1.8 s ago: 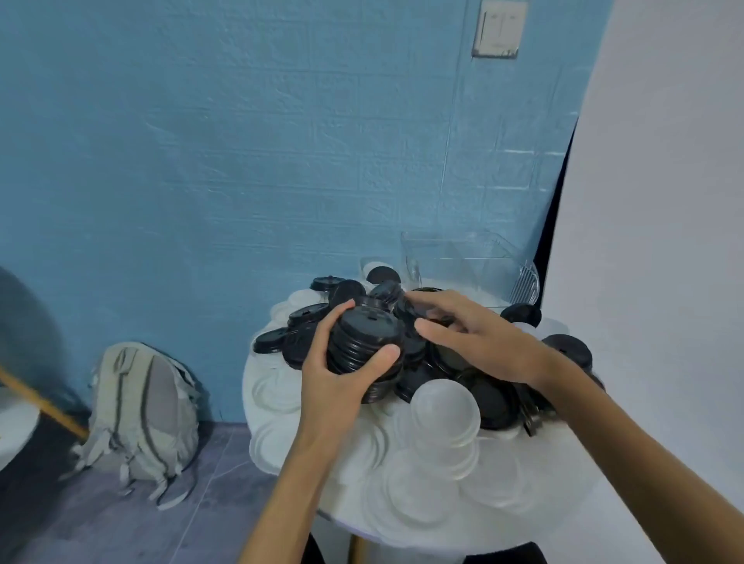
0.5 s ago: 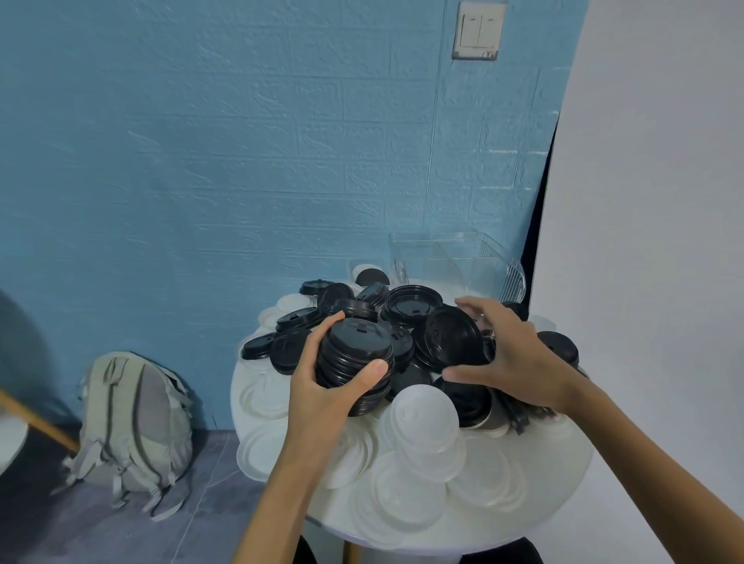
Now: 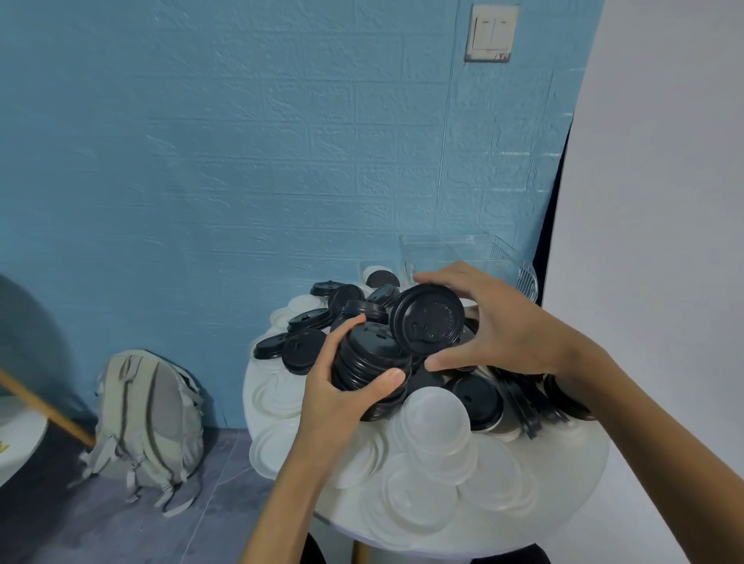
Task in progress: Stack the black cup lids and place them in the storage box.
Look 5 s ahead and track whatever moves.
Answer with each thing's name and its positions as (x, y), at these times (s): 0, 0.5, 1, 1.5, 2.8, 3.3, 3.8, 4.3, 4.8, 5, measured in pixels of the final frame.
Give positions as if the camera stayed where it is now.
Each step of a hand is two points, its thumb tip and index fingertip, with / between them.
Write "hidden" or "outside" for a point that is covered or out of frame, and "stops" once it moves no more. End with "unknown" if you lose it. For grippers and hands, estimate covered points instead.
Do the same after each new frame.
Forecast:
stack of black cup lids: (371, 365) (374, 362) (373, 342) (394, 321) (421, 158) (434, 184) (432, 215) (433, 227) (430, 234) (430, 242)
black cup lid: (427, 319) (416, 322) (382, 320) hidden hidden hidden hidden hidden hidden hidden
left hand: (411, 379)/(372, 320) (411, 378)/(374, 317) (414, 365)/(364, 297) (412, 313)/(382, 274) (420, 140)/(416, 144) (434, 171)/(429, 191) (427, 209)/(421, 207) (425, 221)/(420, 221) (424, 231)/(414, 232) (426, 241)/(416, 240)
right hand: (426, 368)/(411, 279) (419, 373)/(397, 288) (378, 352)/(369, 303) (409, 275)/(387, 277) (425, 141)/(422, 155) (435, 168)/(442, 174) (436, 204)/(437, 204) (437, 219)/(440, 223) (432, 230)/(435, 229) (433, 239)/(436, 240)

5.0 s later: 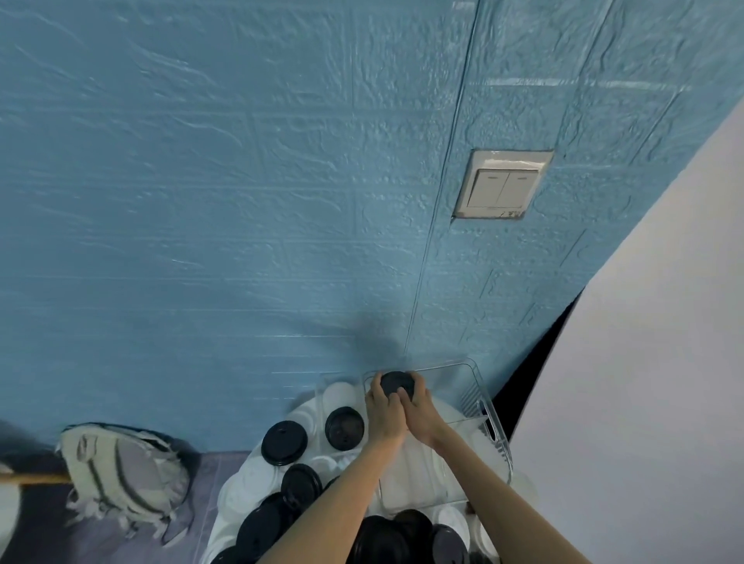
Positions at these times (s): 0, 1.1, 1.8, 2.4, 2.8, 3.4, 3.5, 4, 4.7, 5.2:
stack of black cup lids: (398, 386) (396, 390) (396, 394) (396, 395) (391, 398) (391, 390) (390, 389) (399, 408) stops
left hand: (393, 395)/(382, 374) (403, 403)/(376, 381) (407, 414)/(377, 393) (411, 422)/(379, 392) (411, 420)/(396, 389) (406, 412)/(401, 396) (407, 410)/(403, 395) (383, 391)/(391, 379) outside outside
right hand: (401, 389)/(406, 374) (402, 393)/(405, 382) (406, 404)/(410, 397) (403, 405)/(411, 395) (404, 389)/(401, 399) (401, 381)/(398, 397) (400, 380)/(398, 394) (401, 380)/(393, 378) outside outside

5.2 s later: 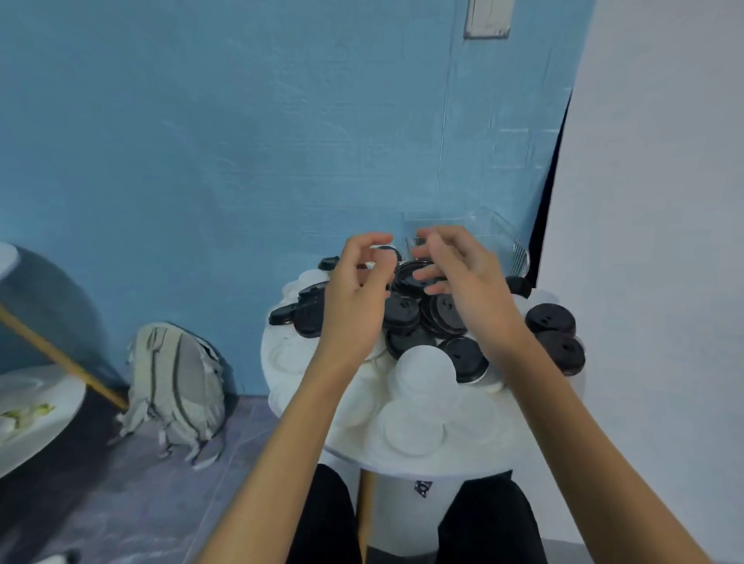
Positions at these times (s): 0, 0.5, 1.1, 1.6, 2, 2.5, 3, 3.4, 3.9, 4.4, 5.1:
stack of black cup lids: (399, 310) (400, 312) (403, 303) (400, 307) (407, 303) (391, 297) (392, 301) (399, 297) (396, 290) (403, 294) (397, 300)
black cup lid: (448, 312) (448, 305) (457, 305) (425, 295) (412, 294) hidden hidden hidden hidden hidden hidden
black cup lid: (413, 278) (413, 278) (413, 278) (413, 278) (413, 278) (413, 278) (421, 270) (428, 274) (401, 279) (403, 286) hidden
left hand: (389, 251)/(393, 238) (418, 322)/(399, 285) (423, 315)/(391, 272) (434, 321)/(399, 263) (436, 321)/(400, 273) (418, 312)/(390, 264) (419, 318)/(389, 272) (427, 316)/(391, 267) (433, 316)/(372, 240) (434, 315)/(397, 265) (422, 318)/(389, 274)
right hand: (431, 236)/(418, 235) (427, 310)/(438, 275) (436, 318)/(456, 277) (407, 316)/(418, 270) (419, 292)/(421, 262) (433, 264)/(445, 245) (400, 286)/(429, 244) (430, 307)/(400, 237) (392, 305)/(386, 263) (396, 308)/(391, 266) (434, 328)/(434, 285)

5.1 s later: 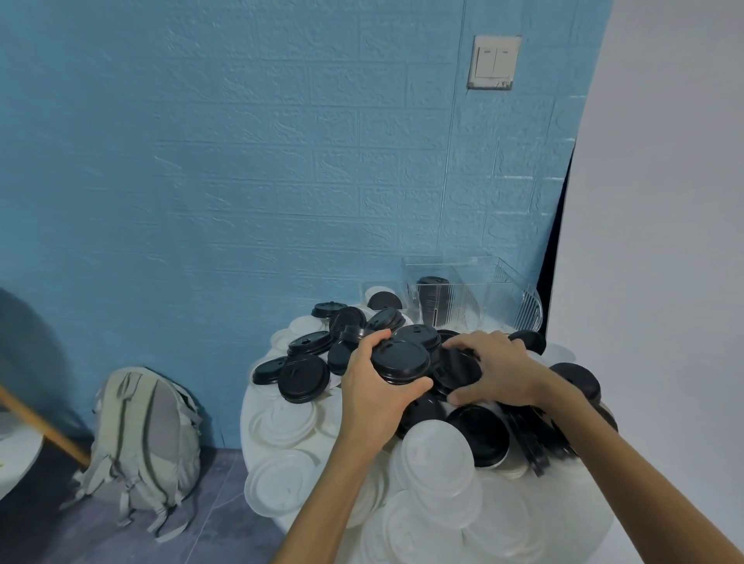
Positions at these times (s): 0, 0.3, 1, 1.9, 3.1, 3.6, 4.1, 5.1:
stack of black cup lids: (401, 362) (400, 362) (402, 359) (399, 361) (394, 356) (398, 345) (401, 347) (389, 357)
black cup lid: (456, 367) (449, 326) (401, 350) hidden hidden hidden hidden hidden
black cup lid: (417, 338) (417, 338) (417, 338) (417, 338) (395, 344) hidden hidden hidden
black cup lid: hidden hidden hidden (446, 352) hidden hidden hidden (443, 331)
left hand: (431, 385)/(392, 332) (432, 385)/(389, 329) (447, 378)/(401, 326) (435, 380)/(396, 347) (434, 380)/(393, 323) (440, 369)/(394, 320) (441, 374)/(395, 327) (426, 384)/(385, 338)
right hand: (443, 396)/(442, 342) (443, 344)/(443, 302) (403, 375)/(395, 342) (420, 334)/(427, 310) (389, 369)/(380, 327) (399, 330)/(388, 338) (401, 338)/(405, 320) (421, 338)/(444, 316)

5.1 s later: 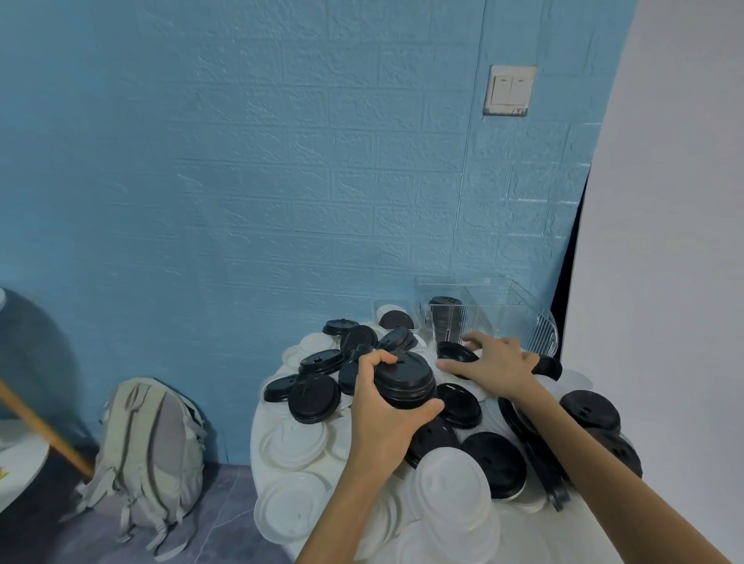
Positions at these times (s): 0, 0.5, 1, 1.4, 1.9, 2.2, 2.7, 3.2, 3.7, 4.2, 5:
stack of black cup lids: (405, 380) (412, 383) (407, 378) (411, 377) (399, 377) (402, 377) (408, 379) (424, 383) (391, 375) (382, 376) (400, 381)
black cup lid: (457, 354) (432, 329) (408, 349) (412, 355) hidden hidden hidden hidden hidden hidden hidden
black cup lid: (458, 406) (458, 406) (458, 406) (458, 406) (458, 406) (456, 402) (444, 347) (423, 366) hidden hidden hidden
black cup lid: (432, 441) (432, 441) (432, 441) (432, 441) (432, 441) (432, 441) (432, 441) (432, 441) (432, 441) (418, 436) (437, 357)
left hand: (442, 409)/(400, 361) (453, 415)/(408, 362) (443, 406)/(393, 354) (450, 410)/(397, 334) (437, 405)/(396, 356) (439, 408)/(399, 358) (445, 410)/(406, 358) (461, 417)/(413, 338) (432, 404)/(392, 358) (417, 405)/(379, 360) (437, 416)/(399, 363)
right hand: (435, 361)/(458, 338) (422, 331)/(427, 303) (407, 373)/(412, 336) (407, 372)/(406, 339) (439, 369)/(434, 340) (449, 432)/(433, 371) (428, 348)/(427, 325) (400, 372)/(395, 350) (415, 396)/(423, 365) (398, 461)/(410, 389) (417, 352)/(429, 333)

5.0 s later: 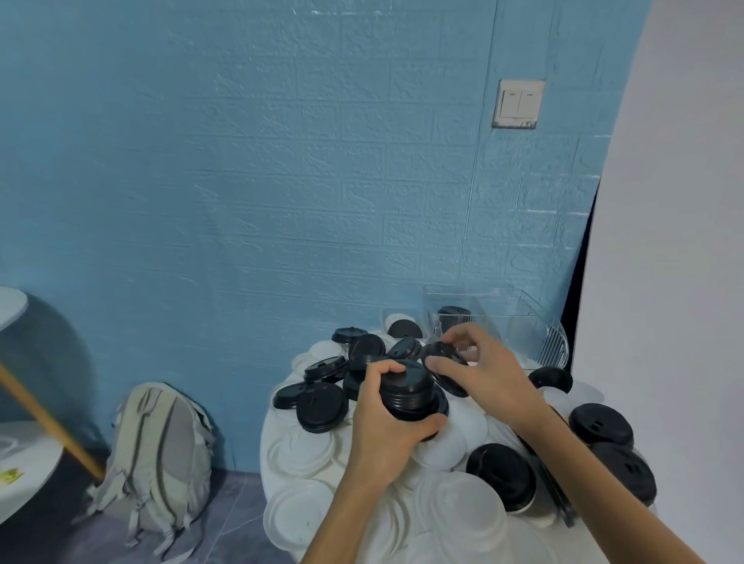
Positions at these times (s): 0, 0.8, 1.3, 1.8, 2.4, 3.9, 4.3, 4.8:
black cup lid: (446, 367) (416, 374) (413, 371) hidden hidden hidden hidden hidden
black cup lid: (501, 476) (501, 476) (501, 476) (501, 476) (501, 476) (496, 451) (478, 372) (419, 379)
left hand: (445, 426)/(408, 372) (452, 427)/(395, 352) (451, 417)/(407, 349) (406, 356)/(410, 343) (417, 368)/(414, 347) (452, 424)/(410, 358) (454, 421)/(411, 357) (455, 420)/(410, 347)
right hand: (426, 361)/(438, 343) (394, 369)/(394, 357) (405, 360)/(405, 346) (415, 356)/(400, 360) (422, 361)/(405, 368) (491, 466)/(465, 411) (461, 384)/(453, 352) (407, 387)/(400, 353)

